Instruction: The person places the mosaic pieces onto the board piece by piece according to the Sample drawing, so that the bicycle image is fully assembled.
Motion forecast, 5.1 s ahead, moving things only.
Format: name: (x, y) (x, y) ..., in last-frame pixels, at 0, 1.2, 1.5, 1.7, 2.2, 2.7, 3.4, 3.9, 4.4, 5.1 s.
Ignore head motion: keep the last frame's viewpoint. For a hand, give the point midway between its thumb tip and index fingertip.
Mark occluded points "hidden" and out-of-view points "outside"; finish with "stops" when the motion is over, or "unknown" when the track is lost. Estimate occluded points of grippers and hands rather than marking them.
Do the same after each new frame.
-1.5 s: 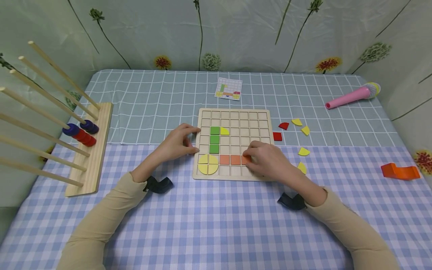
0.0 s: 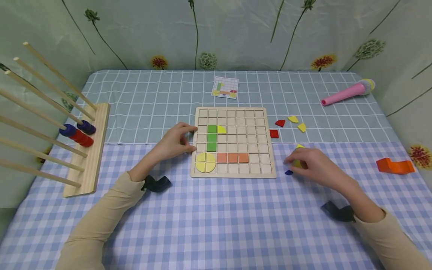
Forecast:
blue semicircle tile: (288, 173) (287, 171) (280, 167) (272, 165) (247, 165) (236, 166) stops
right hand: (286, 168) (287, 175) (280, 170) (271, 169) (247, 168) (234, 168) (232, 167) (231, 166) (240, 157) (277, 132)

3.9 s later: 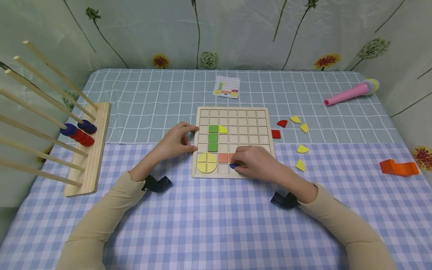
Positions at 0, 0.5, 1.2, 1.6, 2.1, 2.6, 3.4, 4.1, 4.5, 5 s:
red quarter-circle tile: (282, 123) (282, 123) (282, 123) (282, 123) (283, 123) (281, 123) (280, 126) (264, 142) (258, 148) (255, 149)
right hand: (232, 166) (241, 158) (280, 132) (287, 125) (285, 125) (281, 124) (280, 127) (263, 143) (257, 150) (254, 151)

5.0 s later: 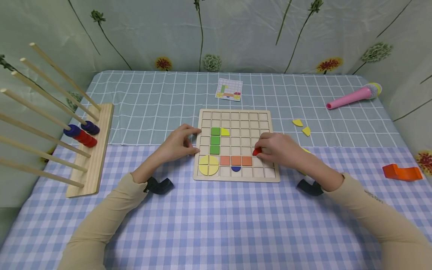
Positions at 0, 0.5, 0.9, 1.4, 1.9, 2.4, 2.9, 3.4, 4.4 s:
red square tile: (278, 137) (278, 137) (278, 137) (278, 137) (278, 137) (279, 138) (281, 142) (272, 149) (267, 151)
right hand: (256, 154) (257, 153) (270, 139) (278, 136) (279, 137) (279, 139) (281, 144) (272, 151) (267, 152)

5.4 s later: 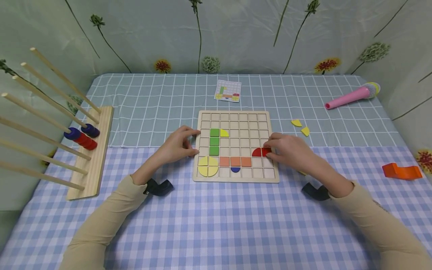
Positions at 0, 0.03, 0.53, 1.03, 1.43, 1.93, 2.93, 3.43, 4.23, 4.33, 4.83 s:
yellow quarter-circle tile: (305, 131) (305, 131) (305, 131) (305, 131) (305, 131) (305, 130) (294, 141) (285, 151) (270, 161) stops
right hand: (265, 152) (266, 151) (279, 142) (294, 131) (303, 128) (303, 131) (293, 142) (282, 151) (268, 162) stops

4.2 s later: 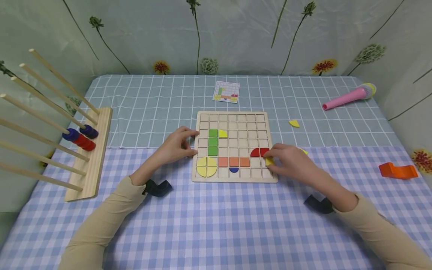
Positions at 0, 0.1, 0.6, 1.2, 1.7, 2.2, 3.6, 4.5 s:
yellow quarter-circle tile: (304, 151) (304, 151) (304, 151) (304, 151) (304, 151) (300, 153) (298, 151) (289, 159)
right hand: (267, 163) (266, 164) (265, 163) (270, 157) (288, 142) (298, 148) (296, 153) (287, 161)

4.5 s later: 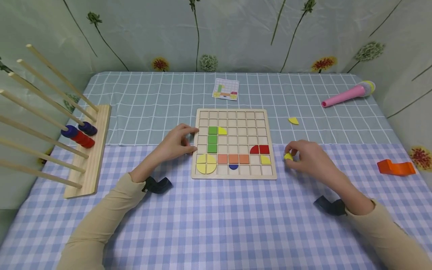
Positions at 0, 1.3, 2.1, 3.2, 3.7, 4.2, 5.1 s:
yellow quarter-circle tile: (288, 157) (271, 172) (266, 169) stops
yellow quarter-circle tile: (299, 166) (299, 166) (299, 166) (299, 166) (298, 165) (297, 163) (288, 164)
right hand: (286, 159) (271, 175) (268, 170) (300, 163) (298, 168) (297, 167) (288, 166)

